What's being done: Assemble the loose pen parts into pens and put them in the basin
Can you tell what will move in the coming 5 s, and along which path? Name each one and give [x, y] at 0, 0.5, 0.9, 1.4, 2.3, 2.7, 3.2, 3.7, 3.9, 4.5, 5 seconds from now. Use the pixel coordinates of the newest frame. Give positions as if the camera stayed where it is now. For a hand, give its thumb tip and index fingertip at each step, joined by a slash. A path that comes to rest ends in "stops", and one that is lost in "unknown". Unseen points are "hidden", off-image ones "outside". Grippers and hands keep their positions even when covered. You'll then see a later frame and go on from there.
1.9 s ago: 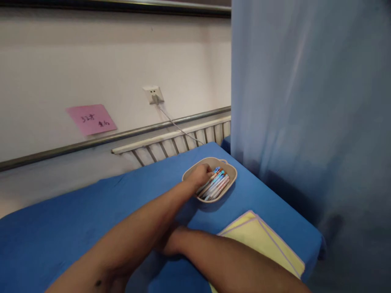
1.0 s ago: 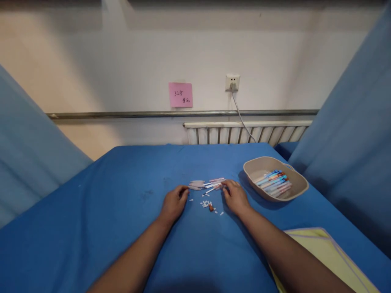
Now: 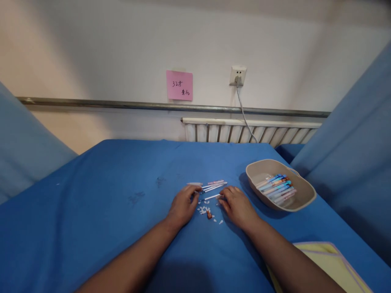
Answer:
white pen refill: [211, 197] [211, 202] [212, 205] [213, 205] [214, 195] [214, 198] [208, 206] [207, 211] [209, 206] [217, 201] [218, 200]
translucent pen grip section: hidden [194, 192] [193, 194] [194, 199] [195, 199] [196, 201] [196, 208] [196, 212] [196, 208] [195, 202] [195, 201]
left hand: [198, 195]/[202, 191] [191, 195]/[194, 189] [192, 197]/[194, 194] [199, 198]/[197, 198] [197, 199]/[198, 198] [200, 202]/[200, 201] [203, 211]/[203, 200] [205, 214]/[206, 203] [202, 211]/[203, 202] [199, 205]/[198, 198] [198, 204]/[197, 198]
right hand: [220, 200]/[219, 196] [221, 201]/[220, 204] [224, 204]/[222, 205] [225, 207]/[221, 205] [226, 195]/[223, 200] [225, 198]/[223, 201] [218, 205]/[215, 206] [216, 210]/[211, 208] [217, 208]/[214, 208] [224, 201]/[222, 202] [225, 200]/[223, 201]

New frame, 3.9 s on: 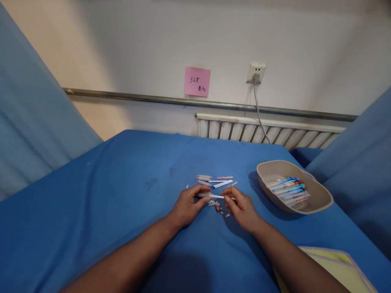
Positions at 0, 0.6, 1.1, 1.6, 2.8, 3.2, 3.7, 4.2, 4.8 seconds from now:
white pen refill: [217, 196] [225, 192] [226, 192] [223, 195] [216, 204] [225, 203] [216, 190] [214, 184] [219, 193]
translucent pen grip section: [205, 195] [204, 190] [204, 189] [204, 193] [206, 203] [214, 207] [212, 199] [209, 194] [213, 199]
pink patterned pen barrel: [236, 205] [236, 205] [236, 205] [236, 205] [236, 205] [236, 205] [236, 205] [233, 202] [237, 188]
left hand: [211, 199]/[212, 192] [208, 193]/[207, 187] [207, 192]/[207, 187] [208, 196]/[209, 188] [218, 207]/[216, 193] [220, 209]/[222, 203] [216, 198]/[219, 197] [213, 194]/[214, 193] [217, 202]/[220, 202]
right hand: [225, 198]/[221, 198] [232, 192]/[230, 194] [233, 191]/[231, 193] [229, 195]/[228, 196] [223, 205]/[217, 199] [236, 198]/[222, 189] [239, 192]/[238, 192] [238, 205]/[233, 203] [237, 188]/[234, 183]

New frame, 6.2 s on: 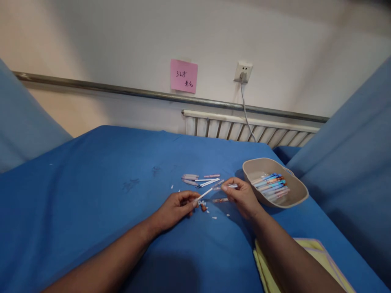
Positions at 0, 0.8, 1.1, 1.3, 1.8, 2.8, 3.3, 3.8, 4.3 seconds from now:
translucent pen grip section: [196, 201] [196, 207] [197, 209] [194, 207] [197, 207] [193, 208] [193, 207] [203, 207] [204, 209]
pink patterned pen barrel: [225, 187] [216, 200] [216, 201] [215, 202] [212, 204] [207, 209] [206, 209] [216, 197] [214, 194]
left hand: [201, 203]/[206, 202] [202, 209]/[206, 209] [203, 210]/[206, 209] [202, 210]/[208, 210] [201, 208]/[206, 208] [202, 212]/[202, 209] [202, 211]/[205, 210] [206, 210]/[206, 215] [208, 211]/[207, 214]
right hand: [223, 187]/[225, 188] [213, 202]/[214, 203] [212, 203]/[213, 204] [211, 203]/[213, 205] [213, 206]/[211, 207] [210, 210]/[210, 211] [210, 204]/[208, 203] [206, 205]/[207, 205] [203, 211]/[205, 204]

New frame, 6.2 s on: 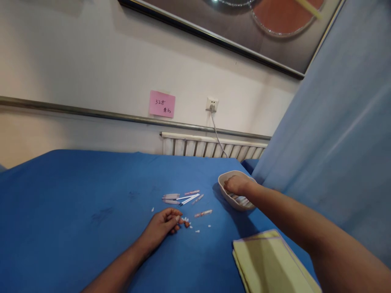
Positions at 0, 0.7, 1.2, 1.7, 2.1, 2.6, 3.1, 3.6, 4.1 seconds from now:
white pen refill: [191, 198] [191, 198] [191, 198] [191, 198] [189, 203] [191, 209] [190, 209] [187, 209] [185, 211]
translucent pen grip section: [172, 202] [172, 202] [172, 202] [176, 205] [173, 208] [160, 199] [173, 209] [173, 209] [175, 213]
white pen refill with dark tip: hidden hidden hidden [192, 203] [189, 206] [191, 211] [187, 213] [193, 211] [193, 211]
left hand: [183, 217]/[182, 217] [170, 206]/[169, 205] [162, 204]/[164, 200] [172, 210]/[176, 205] [170, 213]/[172, 212] [161, 200]/[158, 200] [172, 209]/[169, 206] [173, 210]/[170, 206] [174, 213]/[171, 208]
right hand: [226, 185]/[225, 181] [241, 189]/[238, 188] [202, 219]/[201, 211] [199, 213]/[197, 209] [194, 206]/[193, 207] [199, 213]/[195, 211] [194, 209]/[191, 210] [193, 209]/[188, 210] [192, 210]/[188, 213]

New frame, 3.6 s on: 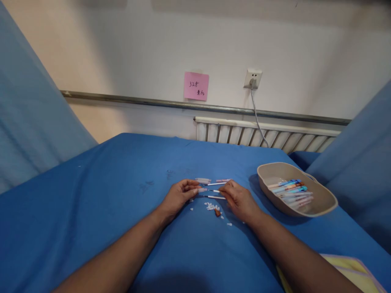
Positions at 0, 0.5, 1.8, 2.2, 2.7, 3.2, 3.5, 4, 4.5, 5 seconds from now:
white pen refill: [217, 192] [214, 194] [220, 195] [214, 186] [216, 192] [218, 197] [220, 200] hidden hidden hidden
translucent pen grip section: [201, 190] [203, 193] [211, 203] [207, 194] [207, 198] [209, 201] [210, 202] [212, 211] [212, 215] [212, 215]
pink patterned pen barrel: [238, 205] [238, 205] [238, 205] [234, 207] [231, 194] [234, 197] [233, 198] [228, 211] [226, 214] [228, 216]
left hand: [201, 191]/[199, 186] [203, 194]/[200, 188] [215, 201]/[220, 200] [209, 194]/[212, 190] [210, 199]/[215, 195] [211, 202]/[218, 199] [212, 203]/[221, 205] [216, 214]/[224, 212] [221, 217]/[225, 215] [220, 218]/[225, 214]
right hand: [223, 193]/[218, 194] [222, 195]/[217, 196] [243, 189]/[242, 191] [238, 209]/[235, 209] [236, 199]/[231, 197] [239, 195]/[234, 199] [238, 197]/[234, 201] [231, 214]/[227, 213] [228, 216]/[227, 217] [229, 218]/[230, 220]

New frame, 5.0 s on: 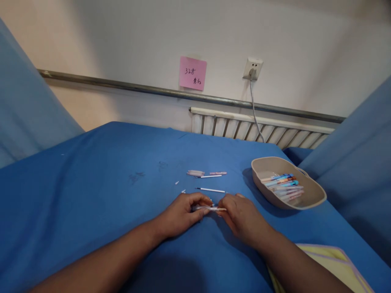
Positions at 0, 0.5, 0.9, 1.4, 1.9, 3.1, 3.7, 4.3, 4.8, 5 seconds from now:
translucent pen grip section: [201, 208] [203, 205] [201, 206] [201, 208] [200, 208] [206, 197] [208, 198] [212, 202] [209, 202] [211, 198]
pink patterned pen barrel: [218, 209] [220, 212] [213, 210] [215, 212] [218, 211] [225, 196] [226, 191] [225, 192] [224, 189] [225, 185]
left hand: [210, 211]/[215, 207] [209, 210]/[213, 206] [209, 211]/[213, 207] [209, 212]/[214, 207] [210, 211]/[215, 207] [207, 194]/[207, 195] [210, 192]/[210, 200] [214, 203]/[212, 211] [213, 199]/[215, 209] [214, 198]/[213, 211]
right hand: [219, 211]/[220, 213] [215, 218]/[216, 214] [217, 213]/[214, 212] [216, 215]/[215, 211] [216, 216]/[215, 209] [243, 187]/[232, 182] [228, 192]/[225, 188] [234, 190]/[225, 184] [242, 185]/[231, 178] [222, 206]/[214, 188]

